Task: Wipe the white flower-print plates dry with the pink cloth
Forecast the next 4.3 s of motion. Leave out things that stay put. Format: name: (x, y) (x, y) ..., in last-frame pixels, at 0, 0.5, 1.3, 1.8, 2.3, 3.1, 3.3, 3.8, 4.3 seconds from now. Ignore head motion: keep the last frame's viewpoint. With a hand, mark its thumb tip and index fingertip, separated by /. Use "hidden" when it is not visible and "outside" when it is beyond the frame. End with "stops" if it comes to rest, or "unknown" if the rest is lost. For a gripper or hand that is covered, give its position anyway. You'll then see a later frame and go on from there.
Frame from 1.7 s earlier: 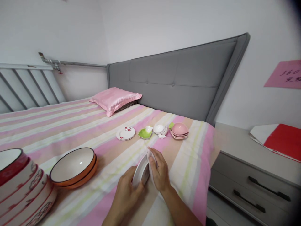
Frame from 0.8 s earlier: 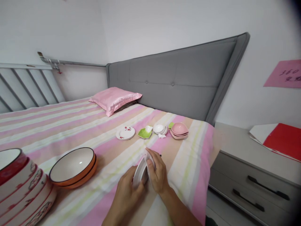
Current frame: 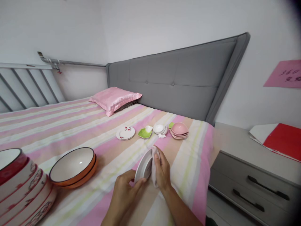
white flower-print plate: (144, 168) (142, 170) (143, 172) (144, 171) (144, 169) (143, 167) (142, 168) (139, 178) (145, 173)
pale pink cloth: (155, 164) (149, 160) (148, 163) (152, 165) (154, 166) (153, 167) (152, 167) (143, 166) (151, 164)
left hand: (145, 178)/(141, 186) (146, 176)/(145, 183) (146, 178)/(147, 182) (147, 177)/(147, 181) (145, 184)/(144, 188) (142, 175)/(143, 172) (142, 176)/(143, 177) (142, 173)/(141, 178) (149, 182)/(152, 172)
right hand: (157, 155)/(155, 146) (152, 162)/(148, 150) (151, 165)/(148, 152) (153, 160)/(149, 149) (156, 156)/(154, 146) (155, 155)/(152, 147) (154, 156)/(150, 148) (146, 168)/(142, 155) (154, 158)/(149, 149)

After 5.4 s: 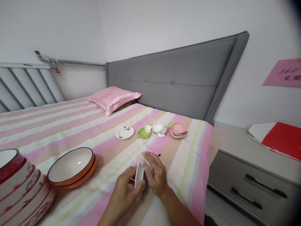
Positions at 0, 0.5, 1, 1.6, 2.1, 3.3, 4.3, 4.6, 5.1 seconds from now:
white flower-print plate: (140, 175) (140, 174) (141, 173) (140, 176) (143, 173) (141, 169) (139, 172) (139, 175) (142, 172)
pale pink cloth: (145, 163) (147, 162) (148, 161) (146, 164) (150, 167) (152, 169) (144, 163) (142, 165) (148, 166)
left hand: (144, 180)/(147, 178) (144, 179)/(146, 180) (145, 181)/(149, 178) (144, 180)/(146, 182) (147, 182)/(151, 178) (138, 179)/(137, 174) (139, 176)/(139, 163) (141, 177)/(139, 163) (142, 179)/(141, 163)
right hand: (148, 166)/(144, 153) (149, 163)/(144, 152) (151, 160)/(147, 149) (147, 167)/(144, 154) (151, 158)/(147, 148) (151, 156)/(151, 148) (146, 166)/(143, 151) (145, 169)/(140, 155) (151, 158)/(147, 148)

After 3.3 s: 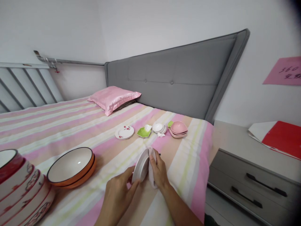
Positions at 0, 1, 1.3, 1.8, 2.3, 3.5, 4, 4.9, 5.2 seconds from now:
white flower-print plate: (141, 168) (138, 172) (138, 175) (142, 171) (139, 176) (138, 176) (142, 171) (140, 172) (137, 170)
pale pink cloth: (152, 168) (144, 163) (142, 165) (148, 165) (143, 167) (142, 165) (149, 168) stops
left hand: (137, 178)/(137, 173) (139, 176)/(138, 163) (140, 177)/(139, 163) (142, 179)/(141, 163) (142, 178)/(140, 163) (141, 177)/(141, 162) (142, 181)/(142, 164) (135, 190)/(135, 195) (131, 183)/(130, 187)
right hand: (151, 156)/(150, 147) (146, 166)/(142, 151) (144, 169)/(140, 154) (150, 157)/(147, 148) (146, 171)/(141, 156) (145, 169)/(141, 155) (150, 156)/(146, 148) stops

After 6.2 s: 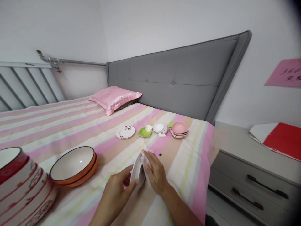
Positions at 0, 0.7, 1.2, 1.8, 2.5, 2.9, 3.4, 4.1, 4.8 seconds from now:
pale pink cloth: (145, 164) (148, 166) (142, 164) (148, 167) (150, 170) (151, 170) (150, 170) (139, 167) (148, 167)
left hand: (138, 179)/(141, 168) (140, 181)/(145, 176) (141, 180)/(142, 180) (140, 181)/(143, 185) (135, 193)/(134, 197) (134, 181)/(134, 184) (137, 176)/(138, 161) (137, 176)/(139, 163) (142, 181)/(146, 166)
right hand: (146, 164)/(143, 150) (150, 159)/(146, 149) (146, 169)/(141, 155) (149, 158)/(145, 149) (149, 156)/(145, 150) (150, 155)/(146, 152) (149, 156)/(144, 153) (142, 173)/(137, 158) (150, 161)/(146, 152)

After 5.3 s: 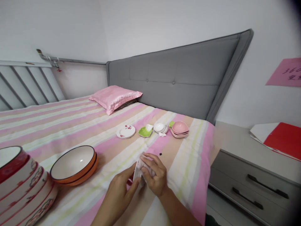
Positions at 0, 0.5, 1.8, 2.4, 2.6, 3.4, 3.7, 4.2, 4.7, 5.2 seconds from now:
pale pink cloth: (143, 166) (150, 171) (150, 172) (139, 168) (142, 168) (141, 169) (144, 166) (146, 169) stops
left hand: (140, 177)/(145, 166) (141, 183)/(145, 173) unknown
right hand: (145, 167)/(141, 157) (149, 155)/(144, 155) (147, 157)/(142, 156) (140, 174)/(135, 160) (144, 167)/(138, 156) (144, 175)/(137, 161) (147, 164)/(141, 155) (148, 161)/(142, 154) stops

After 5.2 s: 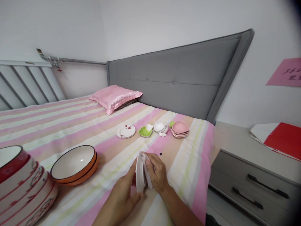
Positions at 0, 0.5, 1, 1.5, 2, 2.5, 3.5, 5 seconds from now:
white flower-print plate: (140, 175) (140, 178) (141, 177) (140, 179) (140, 178) (135, 175) (130, 175) (126, 163)
pale pink cloth: (146, 168) (144, 167) (144, 165) (144, 166) (143, 166) (140, 168) (137, 169) (145, 172)
left hand: (139, 193)/(142, 159) (139, 177)/(136, 154) (140, 190)/(140, 166) (141, 179)/(139, 163) (142, 196)/(141, 163) (137, 185)/(137, 159) (129, 176)/(130, 163) (123, 172)/(124, 159)
right hand: (149, 161)/(142, 154) (147, 165)/(141, 156) (148, 164)/(141, 155) (147, 167)/(141, 157) (147, 165)/(140, 157) (142, 171)/(137, 158) (137, 173)/(133, 163) (144, 164)/(141, 158)

